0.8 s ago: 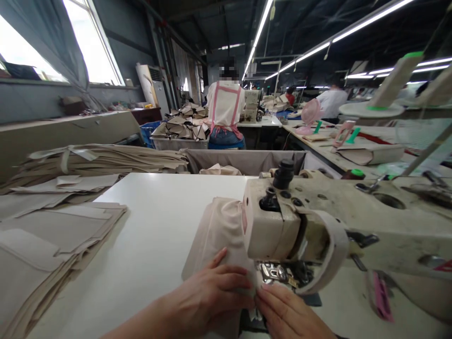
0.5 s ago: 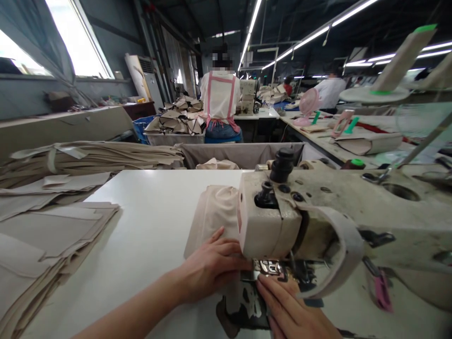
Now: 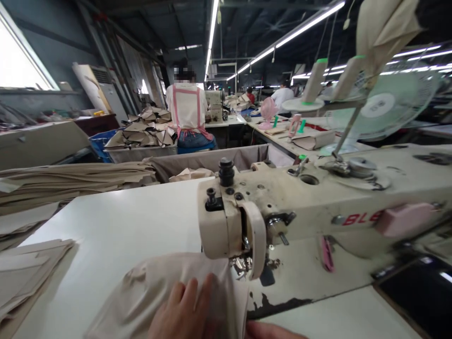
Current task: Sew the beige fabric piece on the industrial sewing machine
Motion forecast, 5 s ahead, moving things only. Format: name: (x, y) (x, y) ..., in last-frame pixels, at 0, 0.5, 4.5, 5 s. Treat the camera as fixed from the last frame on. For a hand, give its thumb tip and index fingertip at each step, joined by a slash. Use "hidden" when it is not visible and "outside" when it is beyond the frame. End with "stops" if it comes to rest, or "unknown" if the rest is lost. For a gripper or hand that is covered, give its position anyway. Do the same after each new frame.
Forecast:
beige fabric piece: (164, 290) (164, 300) (207, 249) (207, 249)
left hand: (197, 313)/(211, 277) (221, 312)/(232, 305) unknown

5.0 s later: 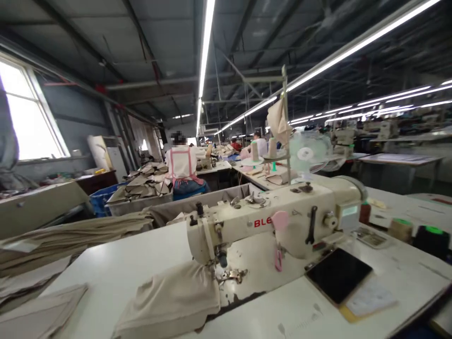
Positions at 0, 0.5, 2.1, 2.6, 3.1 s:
beige fabric piece: (173, 301) (167, 310) (164, 308) stops

